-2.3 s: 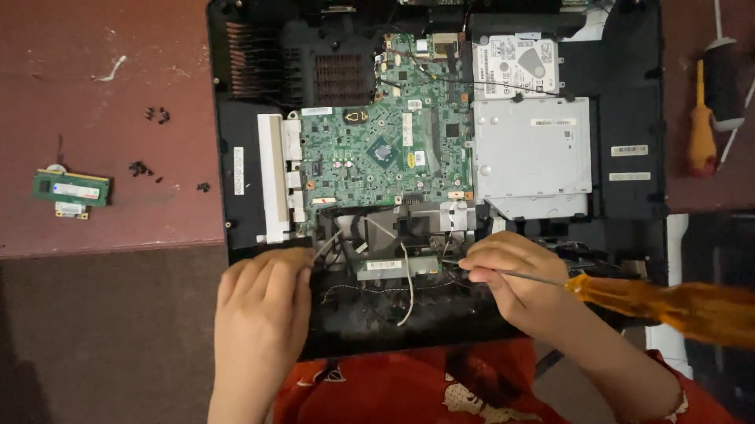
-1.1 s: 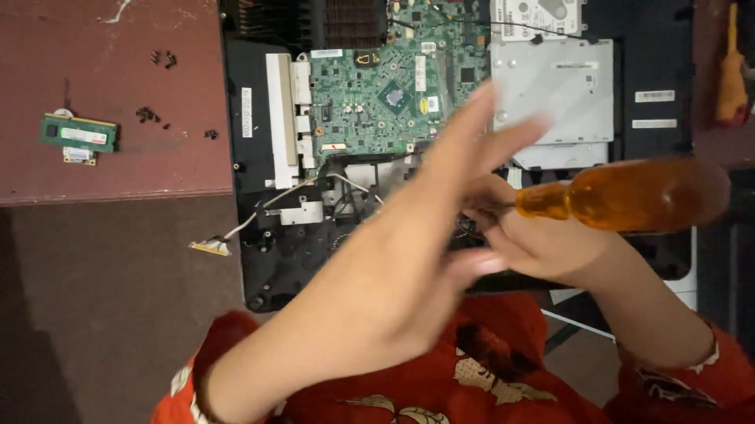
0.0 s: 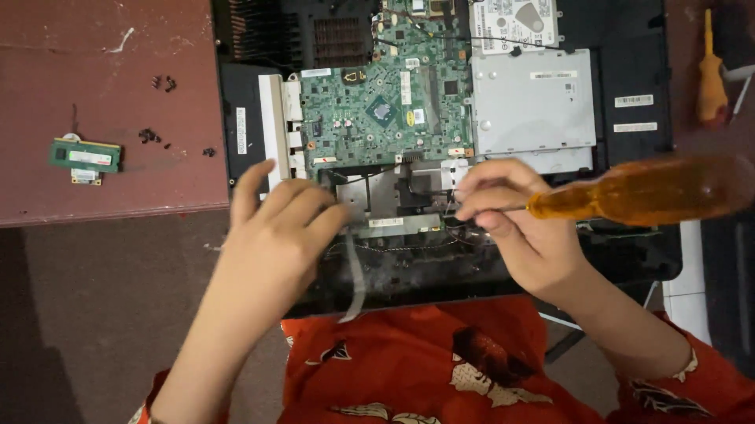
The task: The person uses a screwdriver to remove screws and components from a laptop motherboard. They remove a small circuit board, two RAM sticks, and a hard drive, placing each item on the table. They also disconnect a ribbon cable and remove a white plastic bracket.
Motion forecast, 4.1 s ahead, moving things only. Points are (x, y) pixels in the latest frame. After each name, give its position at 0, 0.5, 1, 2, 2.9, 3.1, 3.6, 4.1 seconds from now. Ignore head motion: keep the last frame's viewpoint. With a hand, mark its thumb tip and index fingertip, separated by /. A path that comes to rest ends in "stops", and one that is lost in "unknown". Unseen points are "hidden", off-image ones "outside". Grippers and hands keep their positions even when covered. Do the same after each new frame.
orange-handled long screwdriver: (590, 199) (608, 149) (615, 159) (604, 216) (572, 259) (571, 257) (599, 195) (639, 199)
gray display cable with yellow connector: (353, 259) (287, 218) (253, 68) (393, 70) (381, 71) stops
left hand: (305, 223)/(340, 219) (204, 171)/(236, 175) (325, 114)/(387, 69) (304, 98)/(310, 45) (401, 184)/(384, 196) (381, 180)/(385, 186) (299, 245)/(357, 216) (425, 233)/(425, 213)
right hand: (487, 213)/(458, 208) (505, 187)/(482, 197) (502, 194)/(469, 203) (505, 221)/(527, 158) (478, 232)/(464, 221) (474, 234)/(482, 221) (493, 213)/(495, 197) (535, 195)/(520, 188)

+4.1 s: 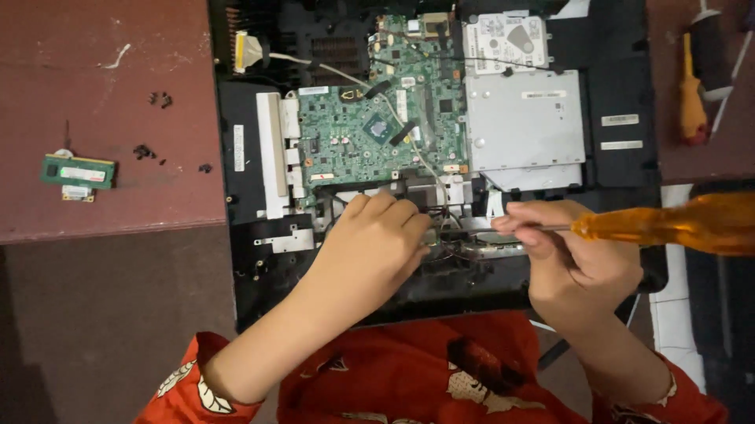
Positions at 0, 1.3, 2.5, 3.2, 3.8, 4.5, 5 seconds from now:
orange-handled long screwdriver: (625, 225) (490, 195) (598, 223) (558, 235) (499, 249) (456, 227) (372, 308)
left hand: (419, 252)/(419, 232) (165, 178)/(183, 159) (173, 184)/(184, 169) (195, 192)/(191, 177) (212, 225)/(215, 209) (215, 230)/(226, 207) (336, 318)/(326, 269)
right hand: (527, 220)/(511, 211) (448, 189)/(449, 178) (526, 213)/(521, 203) (474, 234)/(464, 234) (423, 247)/(407, 247) (379, 247)/(358, 239) (361, 301)/(393, 294)

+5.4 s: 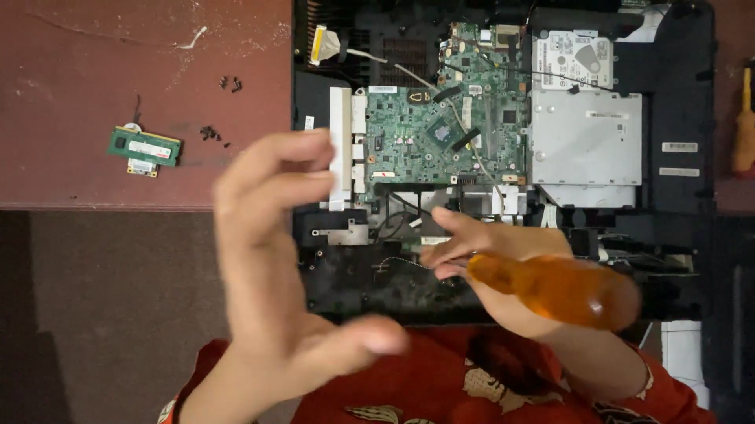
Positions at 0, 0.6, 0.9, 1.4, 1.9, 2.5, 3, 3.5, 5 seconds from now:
orange-handled long screwdriver: (519, 279) (489, 316) (511, 286) (486, 323) (526, 259) (628, 222) (598, 213) (557, 192) (724, 284)
left hand: (406, 333)/(329, 178) (475, 306)/(480, 265) (475, 334)/(464, 241) (473, 300)/(480, 232) (392, 271)/(386, 220) (407, 260)/(397, 239) (261, 197)/(246, 208) (268, 167)/(247, 181) (423, 247)/(437, 234)
right hand: (560, 268)/(467, 257) (435, 283)/(426, 241) (464, 266)/(458, 209) (447, 289)/(441, 266) (433, 255)/(407, 254) (471, 240)/(441, 249) (461, 234)/(452, 225) (437, 226)/(430, 217) (608, 260)/(577, 252)

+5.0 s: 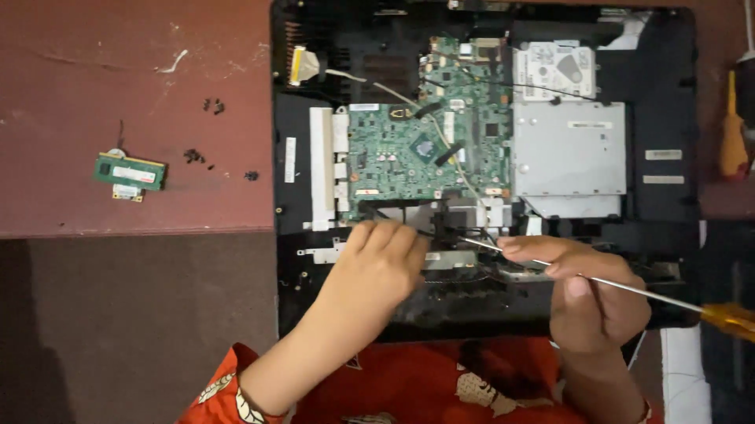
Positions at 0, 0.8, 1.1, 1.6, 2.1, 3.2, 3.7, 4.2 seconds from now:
orange-handled long screwdriver: (684, 305) (708, 330) (708, 315) (561, 320) (604, 331) hidden hidden hidden
narrow silver-covered circuit board: (446, 259) (443, 258) (423, 250) (460, 260) (495, 257) (106, 170) (111, 136) (103, 132)
left hand: (403, 262)/(416, 249) (418, 259)/(420, 243) (405, 264)/(398, 243) (452, 286)/(443, 258) (448, 290)/(426, 235) (144, 201)/(109, 207) (154, 168)/(127, 178) (176, 209)/(164, 205)
right hand: (576, 279)/(547, 270) (598, 287)/(562, 275) (598, 277)/(564, 266) (512, 262)/(477, 270) (546, 259)/(504, 255) unknown

